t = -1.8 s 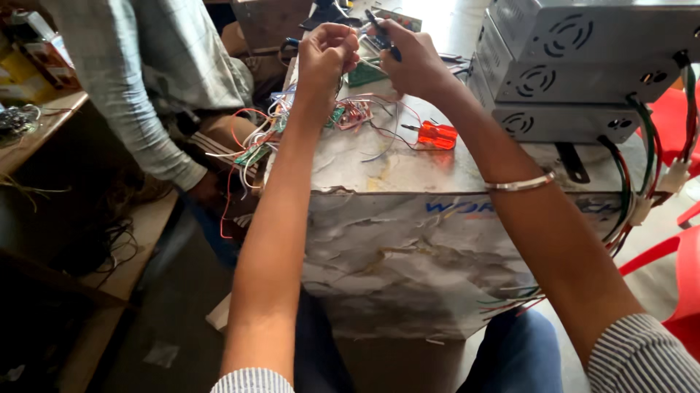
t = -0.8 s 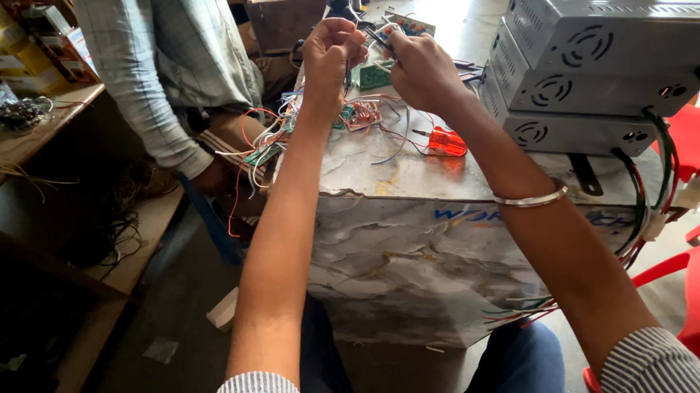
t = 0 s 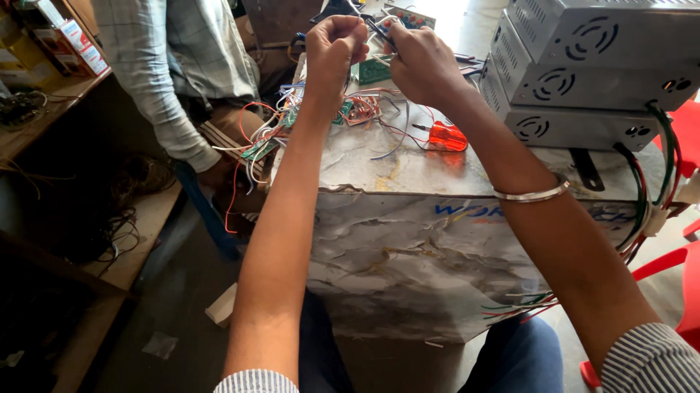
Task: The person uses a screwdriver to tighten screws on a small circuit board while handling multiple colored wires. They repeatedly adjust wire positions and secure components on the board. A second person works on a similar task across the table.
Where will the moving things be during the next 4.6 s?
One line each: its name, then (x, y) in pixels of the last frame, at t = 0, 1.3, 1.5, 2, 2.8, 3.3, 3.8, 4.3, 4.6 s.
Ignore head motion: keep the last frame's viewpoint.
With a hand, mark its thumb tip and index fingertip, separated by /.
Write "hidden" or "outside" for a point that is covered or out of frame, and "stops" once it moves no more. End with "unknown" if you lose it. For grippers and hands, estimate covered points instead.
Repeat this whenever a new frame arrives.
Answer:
black-handled wire cutters: (382, 34) (380, 36) (377, 34) (381, 33) (387, 55) (409, 35) (399, 32) (393, 41) (392, 43)
bundle of colored wires with small circuit boards: (339, 109) (338, 110) (339, 111) (341, 110) (342, 111) (319, 110) stops
left hand: (361, 26)/(360, 25) (361, 26)/(357, 26) (359, 26)/(354, 27) (360, 27)/(356, 28) (374, 45)/(354, 53) (362, 33)/(352, 45) (350, 29)/(350, 30) (357, 39)/(362, 28) (364, 30)/(366, 33)
right hand: (399, 56)/(392, 41) (394, 56)/(386, 41) (397, 56)/(390, 42) (385, 65)/(389, 45) (374, 75)/(386, 74) (386, 43)/(396, 46) (386, 39)/(392, 36) (394, 52)/(396, 42) (393, 53)/(397, 44)

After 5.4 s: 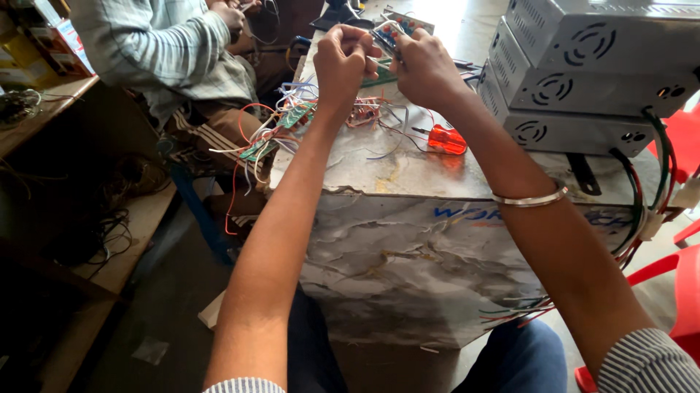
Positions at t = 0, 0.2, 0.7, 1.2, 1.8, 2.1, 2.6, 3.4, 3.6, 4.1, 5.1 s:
right hand: (397, 63)/(401, 50) (398, 64)/(398, 44) (395, 66)/(403, 61) (395, 66)/(404, 61) (394, 70)/(404, 67) (394, 74)/(402, 71) (394, 77)/(402, 73) (392, 76)/(402, 73) (392, 75)/(400, 71) (388, 70)/(398, 70) (393, 70)/(395, 62)

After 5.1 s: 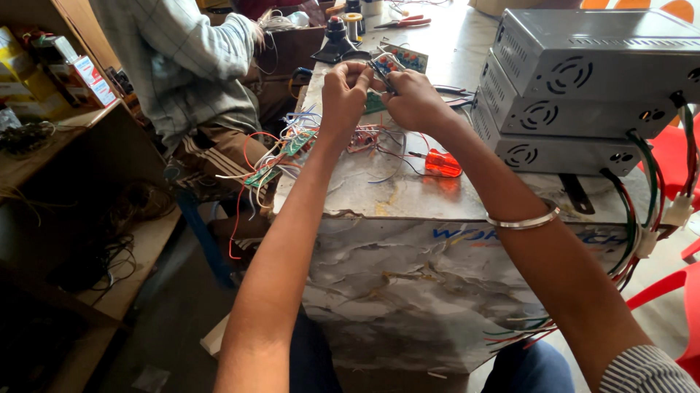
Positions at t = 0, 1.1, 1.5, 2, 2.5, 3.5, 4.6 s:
left hand: (370, 68)/(370, 70) (372, 69)/(372, 72) (382, 76)/(369, 72) (368, 69)/(353, 70) (361, 63)/(359, 66) (361, 65)/(359, 68) (366, 65)/(364, 66)
right hand: (387, 95)/(388, 87) (388, 93)/(393, 88) (390, 90)/(394, 80) (395, 80)/(401, 74) (383, 88)/(392, 87) (387, 89)/(395, 83) (377, 100)/(389, 94)

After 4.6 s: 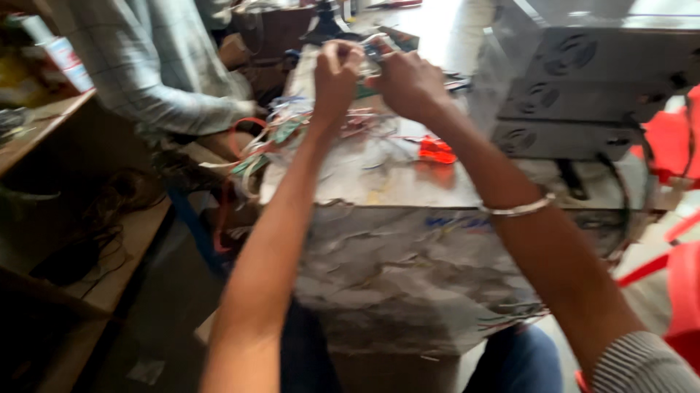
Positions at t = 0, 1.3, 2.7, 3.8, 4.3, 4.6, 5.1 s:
black-handled wire cutters: (380, 60) (395, 78) outside (367, 54) (375, 51) (378, 49) (372, 52)
left hand: (356, 43)/(355, 45) (361, 46)/(339, 66) (342, 44)/(336, 47) (350, 53)/(347, 45) (354, 53)/(351, 51) (351, 52)/(349, 50) (354, 54)/(347, 56)
right hand: (369, 81)/(381, 74) (377, 61)/(381, 71) (439, 16)/outside (375, 67)/(373, 37) (388, 68)/(388, 43) (391, 69)/(390, 48) (380, 74)/(382, 57)

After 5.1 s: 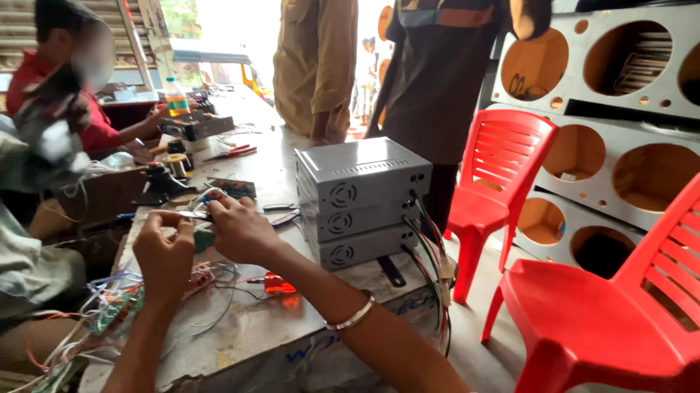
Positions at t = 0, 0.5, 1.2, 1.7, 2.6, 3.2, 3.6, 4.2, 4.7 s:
black-handled wire cutters: (203, 215) (204, 214) (210, 218) (210, 221) (273, 187) (279, 180) (284, 181) (281, 182) (212, 219)
bundle of colored wires with small circuit boards: (137, 295) (135, 299) (143, 303) (136, 305) (146, 301) (146, 304) stops
left hand: (184, 221)/(179, 223) (183, 220)/(180, 219) (191, 223)/(189, 223) (190, 227)/(186, 227) (197, 235)/(195, 234) (197, 235)/(192, 233) (197, 233)/(193, 231) (195, 231)/(191, 230) (175, 223)/(174, 222)
right hand: (215, 231)/(214, 216) (215, 230)/(215, 216) (213, 230)/(206, 205) (224, 233)/(216, 207) (265, 175)/(260, 173) (262, 183)/(264, 178) (268, 178)/(269, 176) (264, 181)/(266, 178) (203, 221)/(203, 205)

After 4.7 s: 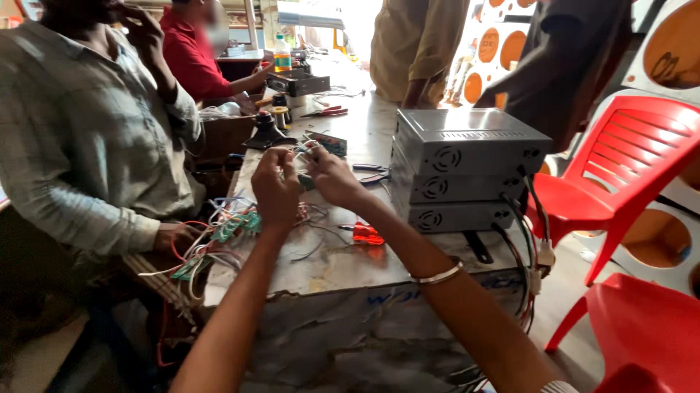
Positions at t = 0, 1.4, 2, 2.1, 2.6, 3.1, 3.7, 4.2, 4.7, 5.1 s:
black-handled wire cutters: (310, 159) (316, 152) (318, 153) (319, 153) (319, 155) (318, 146) (317, 136) (319, 135) (317, 133) (309, 149)
bundle of colored wires with small circuit boards: (254, 222) (258, 217) (261, 218) (261, 217) (261, 217) (266, 215) (247, 219) stops
left hand: (283, 154)/(282, 153) (252, 142)/(256, 143) (277, 192)/(275, 184) (282, 169)/(275, 168) (274, 117)/(280, 124) (291, 146)/(290, 132) (285, 140)/(259, 124) (302, 155)/(293, 143) (291, 154)/(292, 142) (289, 143)/(286, 144)
right hand: (303, 159)/(304, 145) (315, 160)/(321, 149) (316, 161)/(323, 147) (317, 161)/(324, 147) (318, 161)/(326, 145) (320, 157)/(329, 140) (302, 144)/(308, 146) (306, 143)/(311, 141) (307, 144)/(307, 145) (306, 155)/(306, 144)

